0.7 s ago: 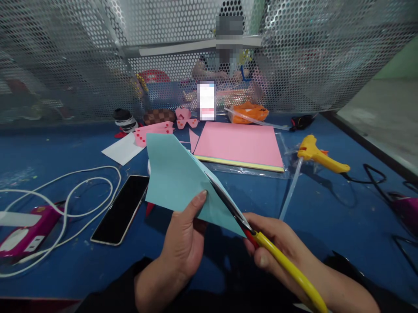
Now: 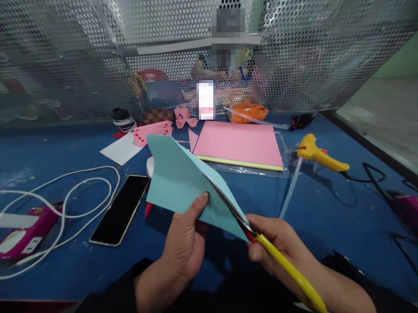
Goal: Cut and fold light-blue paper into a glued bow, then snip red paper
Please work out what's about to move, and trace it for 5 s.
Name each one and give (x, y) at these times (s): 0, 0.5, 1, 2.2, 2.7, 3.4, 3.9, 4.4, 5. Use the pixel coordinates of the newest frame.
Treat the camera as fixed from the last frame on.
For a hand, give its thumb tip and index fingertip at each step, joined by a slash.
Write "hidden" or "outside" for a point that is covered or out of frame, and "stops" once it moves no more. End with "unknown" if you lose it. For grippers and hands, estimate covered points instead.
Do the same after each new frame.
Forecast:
scissors with yellow and red handles: (253, 233) (252, 233) (254, 231) (255, 228) (256, 232) (253, 249) (259, 258) (260, 255) (258, 259)
folded light-blue paper triangle: (218, 180) (218, 179) (226, 194) (245, 206) (240, 200) (218, 217) (216, 215) (216, 215) (222, 221)
light-blue four-sided paper piece: (179, 182) (180, 181) (179, 180) (181, 179) (191, 183) (160, 217) (165, 222) (172, 227) (175, 245)
left hand: (209, 191)/(200, 181) (209, 192)/(199, 181) (207, 192)/(198, 183) (213, 194)/(203, 181) (215, 203)/(218, 195) (153, 207)/(149, 209) unknown
right hand: (242, 257)/(252, 251) (243, 260)/(249, 253) (245, 265)/(253, 255) (248, 244)/(262, 264) (242, 249)/(263, 254) (245, 258)/(255, 259) (248, 259)/(241, 222) (250, 254)/(240, 220) (247, 254)/(238, 227)

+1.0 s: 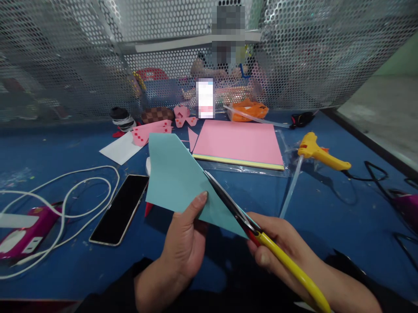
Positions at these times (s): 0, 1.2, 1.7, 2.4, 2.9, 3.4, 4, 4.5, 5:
scissors with yellow and red handles: (254, 230) (255, 228) (256, 232) (253, 249) (260, 257) (261, 254) (258, 259) (256, 256) (255, 245)
folded light-blue paper triangle: (226, 193) (245, 206) (241, 199) (218, 216) (216, 214) (216, 215) (222, 221) stops
light-blue four-sided paper piece: (178, 180) (180, 179) (190, 183) (160, 216) (166, 221) (171, 226) (175, 245) (176, 248) (183, 261)
left hand: (206, 191)/(198, 182) (213, 193)/(203, 181) (214, 202)/(218, 195) (152, 207)/(148, 208) unknown
right hand: (245, 265)/(253, 255) (249, 244)/(263, 263) (243, 249)/(263, 253) (245, 257)/(255, 258) (249, 259)/(241, 221) (250, 254)/(240, 220) (247, 254)/(238, 227) (246, 250)/(237, 227) (252, 245)/(238, 223)

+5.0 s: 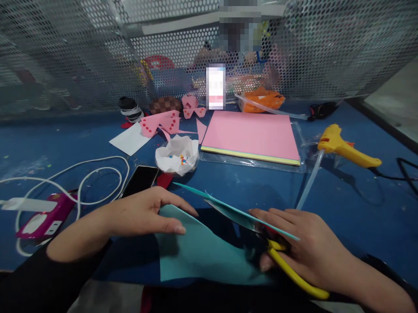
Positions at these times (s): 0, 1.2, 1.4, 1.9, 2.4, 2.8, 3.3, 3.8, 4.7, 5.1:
scissors with yellow and red handles: (268, 241) (300, 195) (290, 182) (281, 180) (307, 172) (282, 184) (271, 181) (247, 183) (245, 188) (236, 197)
folded light-blue paper triangle: (234, 215) (229, 211) (241, 232) (239, 240) (243, 208) (220, 200) (209, 172) (198, 175) (168, 169) (132, 164)
left hand: (184, 226)/(198, 216) (220, 214)/(211, 213) (231, 227)/(220, 231) (234, 232)/(217, 239) (217, 194)/(210, 199) (193, 163)/(191, 157) (212, 180)/(208, 179) (189, 177)/(197, 176) (211, 188)/(210, 192) (183, 169)/(182, 170)
right hand: (265, 240)/(250, 218) (271, 214)/(276, 179) (260, 208)/(270, 184) (256, 197)/(257, 176) (274, 179)/(275, 172) (260, 199)/(260, 180) (248, 193)/(253, 176) (227, 195)/(233, 178) (232, 201)/(232, 181) (231, 211)/(231, 182)

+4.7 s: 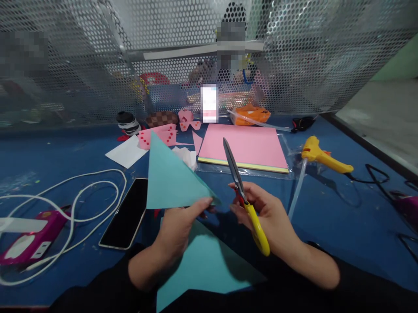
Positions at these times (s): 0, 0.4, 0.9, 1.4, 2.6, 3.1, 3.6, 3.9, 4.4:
scissors with yellow and red handles: (243, 197) (236, 206) (233, 207) (234, 208) stops
folded light-blue paper triangle: (172, 181) (139, 177) (140, 174) (142, 174) (149, 172) (157, 176) (158, 177) (162, 178) (165, 180)
left hand: (212, 198)/(211, 202) (187, 181)/(185, 181) (192, 183)/(191, 184) (193, 184)/(192, 184) (194, 184)/(190, 184) (203, 189)/(200, 188) (203, 190)/(199, 188) (206, 191)/(201, 189) (208, 194)/(205, 190)
right hand: (232, 209)/(231, 190) (232, 219)/(230, 192) (228, 222)/(228, 192) (228, 223)/(229, 193) (229, 226)/(230, 199) stops

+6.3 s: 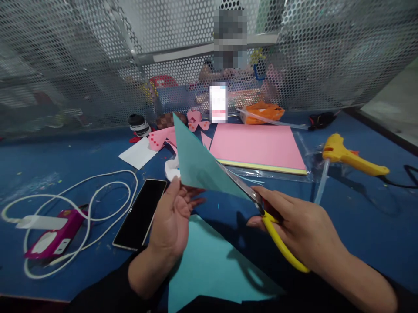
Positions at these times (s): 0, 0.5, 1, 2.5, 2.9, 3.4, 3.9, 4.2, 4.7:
scissors with yellow and red handles: (260, 204) (251, 210) (252, 211) (252, 216) (253, 196) (256, 203) stops
folded light-blue paper triangle: (201, 165) (186, 185) (190, 188) (199, 195) (185, 185) (146, 173) (114, 169) stops
thin light-blue paper sliver: (253, 182) (246, 194) (247, 193) (231, 186) (224, 191) (216, 197) (210, 204) (208, 200) (167, 123)
left hand: (185, 175)/(193, 177) (197, 184)/(195, 178) (204, 187)/(201, 179) (209, 192)/(204, 184) (188, 177)/(183, 171) (150, 164)/(142, 160) (116, 161)/(107, 164) (116, 160)/(111, 164) (114, 162)/(106, 164)
right hand: (252, 219)/(252, 194) (246, 229)/(246, 201) (244, 231)/(247, 202) (245, 232)/(247, 206) (253, 205)/(259, 192) (267, 212)/(268, 209) (212, 201)/(207, 191) (213, 200)/(212, 197) (174, 123)/(179, 128)

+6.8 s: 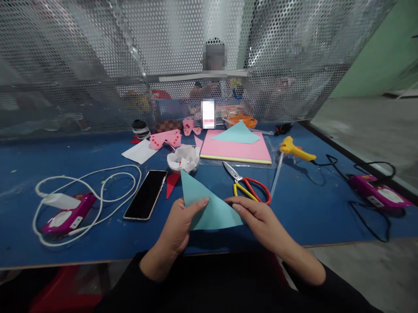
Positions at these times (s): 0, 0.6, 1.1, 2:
folded light-blue paper triangle: (206, 208) (227, 208) (209, 195) (222, 186)
left hand: (212, 198)/(209, 200) (220, 224)/(208, 192) (209, 198)/(211, 201) (200, 181)/(184, 168)
right hand: (231, 207)/(223, 208) (235, 204)/(235, 219) (220, 221)/(213, 228) (233, 184)/(221, 188)

